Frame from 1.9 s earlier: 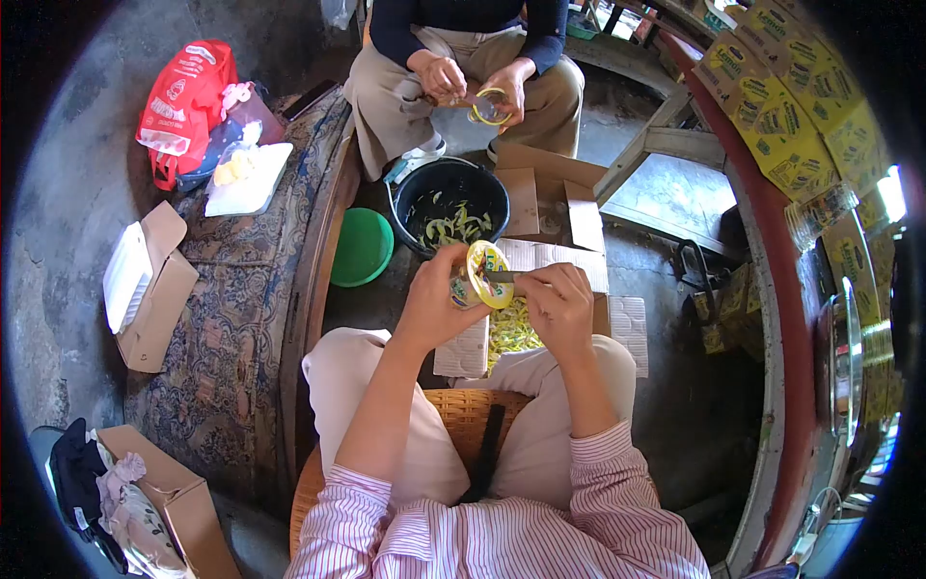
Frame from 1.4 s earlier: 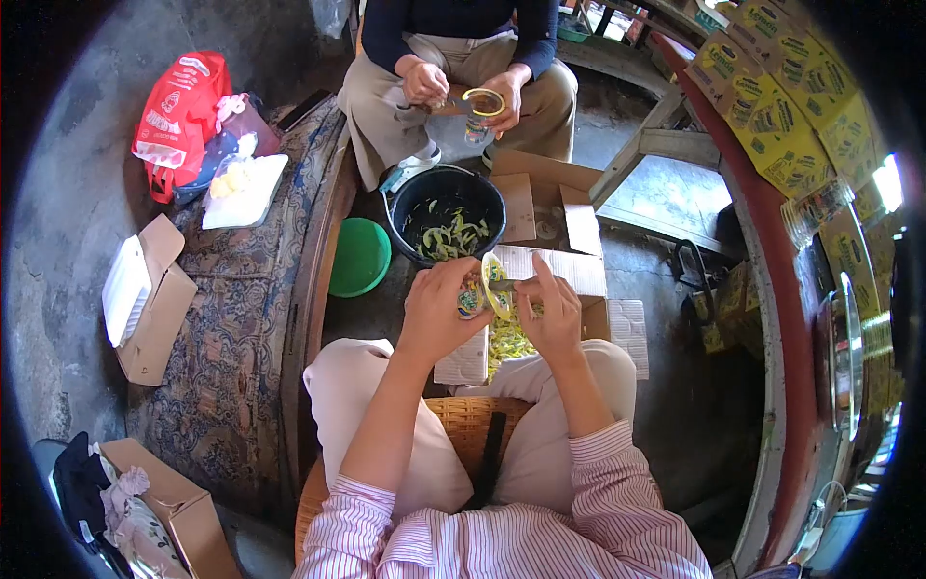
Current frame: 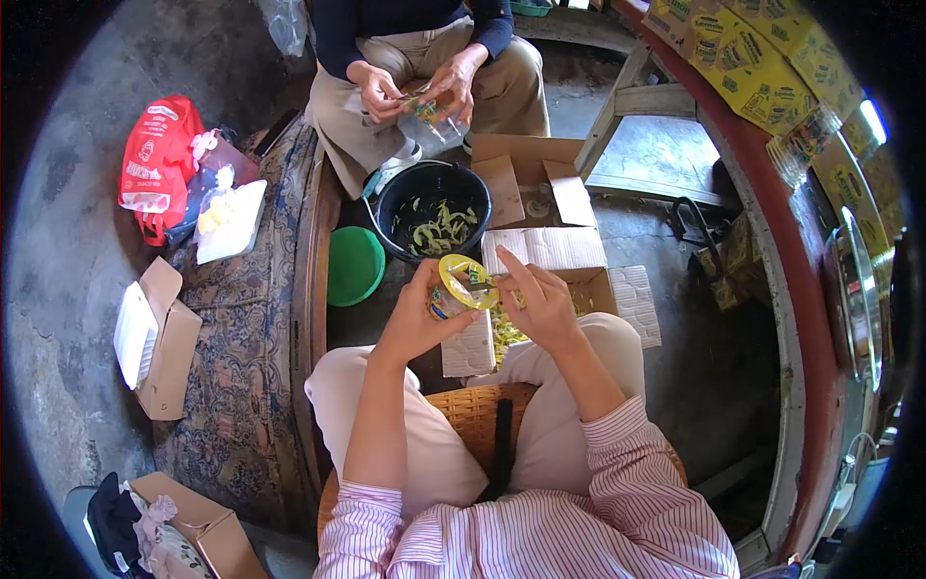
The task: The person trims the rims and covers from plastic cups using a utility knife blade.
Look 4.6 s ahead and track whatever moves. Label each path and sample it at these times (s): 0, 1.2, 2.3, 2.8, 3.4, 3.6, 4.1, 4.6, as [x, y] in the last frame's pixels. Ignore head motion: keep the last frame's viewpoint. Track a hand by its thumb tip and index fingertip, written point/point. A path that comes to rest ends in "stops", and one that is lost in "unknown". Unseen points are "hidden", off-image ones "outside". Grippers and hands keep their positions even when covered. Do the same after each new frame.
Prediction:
clear plastic cup with yellow rim: [459, 288] [477, 317] [485, 299] [488, 304] [490, 308] [488, 295] stops
utility knife blade: [489, 284] [507, 305] [514, 288] [515, 289] [517, 293] [514, 285] stops
left hand: [476, 315]/[454, 270] [488, 343]/[490, 295] [499, 327]/[478, 273] [499, 334]/[489, 281] [498, 341]/[494, 283] [505, 323]/[479, 266] [502, 320]/[479, 274] [503, 331]/[489, 284]
right hand: [507, 285]/[502, 249] [525, 306]/[509, 268] [530, 287]/[509, 265] [533, 294]/[514, 267] [534, 296]/[517, 265] [537, 284]/[516, 252] [537, 285]/[522, 249] [536, 289]/[519, 258]

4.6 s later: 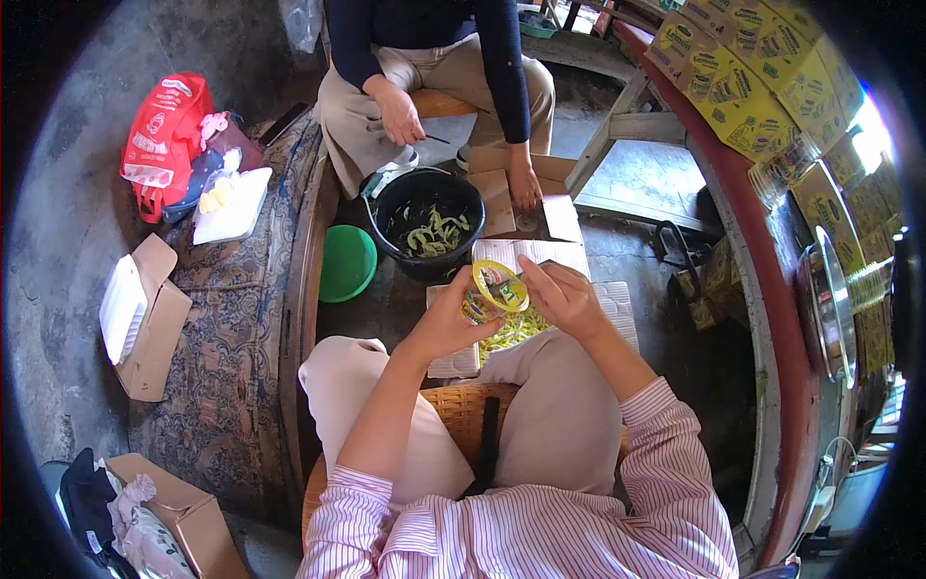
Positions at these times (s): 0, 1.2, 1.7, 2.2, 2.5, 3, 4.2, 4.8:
clear plastic cup with yellow rim: [492, 292] [495, 288] [500, 296] [498, 305] [493, 317] [493, 286] [490, 315] [489, 314]
left hand: [501, 323]/[491, 279] [507, 318]/[491, 268] [510, 329]/[502, 279] [506, 337]/[506, 294] [493, 343]/[515, 308] [507, 317]/[489, 262] [495, 348]/[507, 297] [496, 343]/[504, 301]
right hand: [533, 286]/[523, 254] [536, 272]/[525, 246] [541, 288]/[531, 256] [536, 293]/[527, 260] [531, 289]/[523, 254] [534, 275]/[523, 239] [529, 305]/[515, 273] [532, 303]/[519, 270]

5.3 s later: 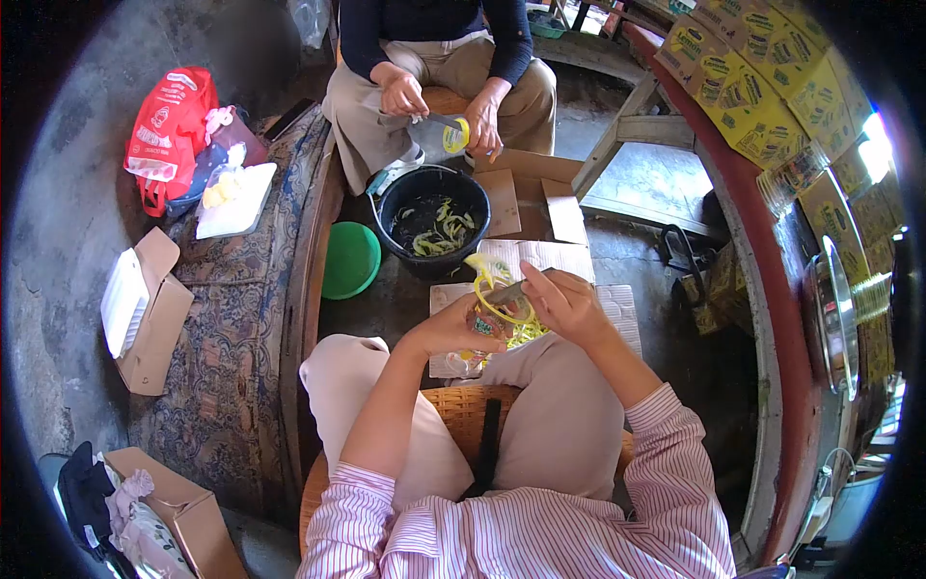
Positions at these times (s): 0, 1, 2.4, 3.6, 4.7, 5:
clear plastic cup with yellow rim: [493, 316] [499, 319] [517, 286] [515, 291] [514, 301] [503, 293]
utility knife blade: [517, 289] [522, 293] [543, 274] [542, 281] [562, 270] [560, 252]
left hand: [502, 352]/[511, 305] [509, 352]/[515, 319] [528, 314]/[518, 272] [524, 323]/[516, 270] [524, 333]/[521, 278] [515, 323]/[508, 267]
right hand: [535, 293]/[525, 260] [538, 294]/[529, 266] [559, 278]/[559, 244] [554, 286]/[557, 250] [571, 278]/[571, 257] [558, 259]/[564, 242]

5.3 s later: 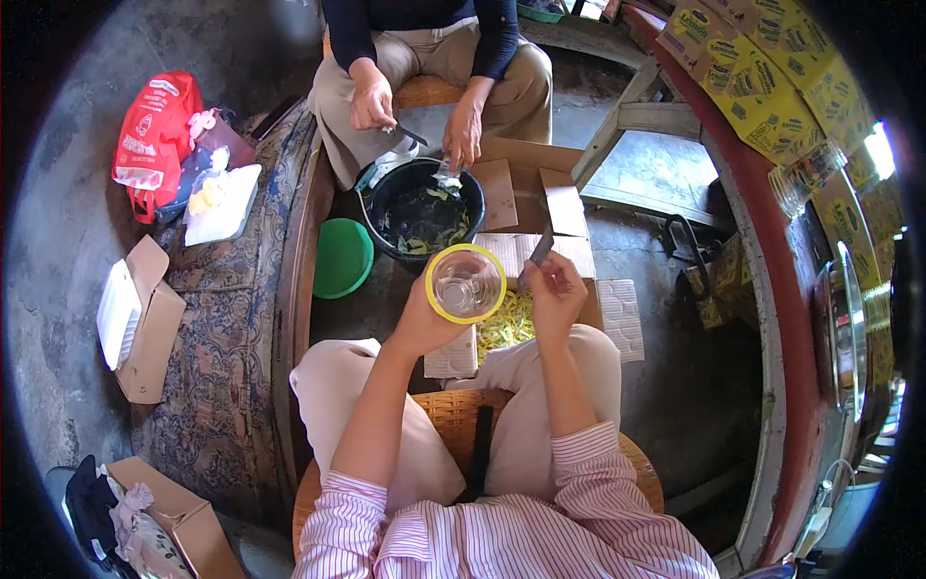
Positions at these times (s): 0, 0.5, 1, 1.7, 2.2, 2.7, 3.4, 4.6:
clear plastic cup with yellow rim: [464, 284] [449, 253] [421, 226] [415, 220] [448, 145] [839, 96] [834, 152] [813, 172]
utility knife blade: [538, 255] [539, 268] [541, 265] [538, 264] [540, 271] [528, 278] [524, 285] [551, 261]
left hand: [488, 312]/[471, 258] [466, 289]/[441, 237] [432, 251]/[404, 228] [427, 240]/[404, 226] [439, 167]/[431, 164] unknown
right hand: [528, 267]/[540, 254] [534, 275]/[549, 257] [537, 270]/[551, 256] [535, 270]/[548, 257] [538, 278]/[549, 264] [530, 283]/[542, 269] [527, 290]/[537, 272] [552, 265]/[563, 255]

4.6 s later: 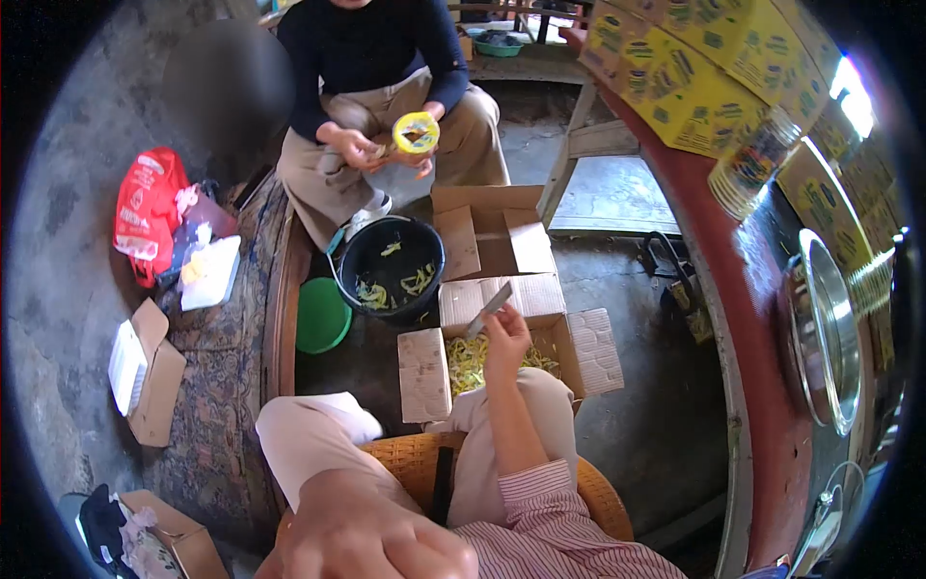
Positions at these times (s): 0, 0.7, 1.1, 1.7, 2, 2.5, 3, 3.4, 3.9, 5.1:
utility knife blade: [489, 308] [519, 295] [505, 309] stops
left hand: outside [378, 327]/[393, 333] [375, 316]/[390, 327] [384, 322]/[397, 332] [386, 320]/[399, 332] [391, 319]/[400, 332] [397, 318]/[404, 330] [406, 322]/[412, 324] [387, 317]/[394, 328] [430, 356]/[415, 313]
right hand: [486, 313]/[498, 302] [514, 296]/[524, 286] [506, 311]/[509, 300] [501, 291]/[506, 281] [494, 284]/[508, 263] [536, 268]/[546, 248] [529, 266]/[537, 247] [520, 263]/[525, 249] [508, 269]/[520, 261] [419, 340]/[422, 302]

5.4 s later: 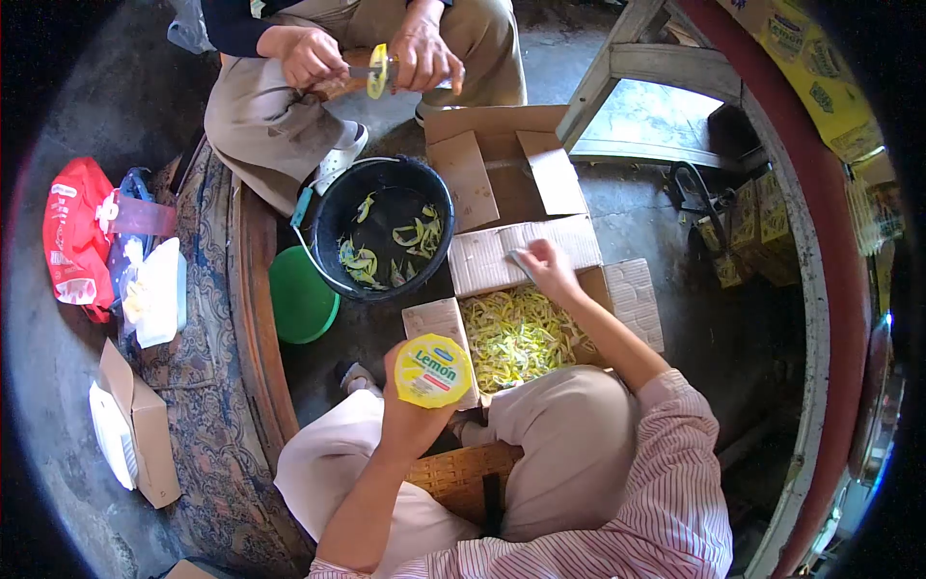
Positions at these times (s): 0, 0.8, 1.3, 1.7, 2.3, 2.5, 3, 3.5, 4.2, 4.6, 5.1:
utility knife blade: [525, 268] [541, 260] [426, 279] [376, 350] [370, 348] [369, 344] [376, 346] [381, 350] [408, 359] [430, 337] [417, 357]
plastic cup with yellow lemon lid: [431, 372] [413, 363] [353, 395] [346, 396] [352, 381] [350, 382] [354, 388] [356, 385] [351, 372] [356, 377] [396, 401]
left hand: [466, 388]/[423, 344] [458, 380]/[407, 337] [404, 408]/[334, 363] [396, 403]/[323, 371] [395, 389]/[329, 357] [397, 390]/[329, 358] [402, 397]/[334, 365] [403, 396]/[336, 362] [393, 386]/[328, 348] [401, 394]/[342, 350] [436, 429]/[401, 369]
right hand: [515, 257]/[526, 247] [552, 278]/[550, 264] [478, 374]/[450, 340] [411, 467]/[379, 458] [413, 445]/[369, 434] [416, 440]/[372, 427] [416, 441]/[376, 427] [416, 444]/[382, 430] [451, 449]/[413, 437] [478, 430]/[435, 429] [456, 418]/[420, 429]

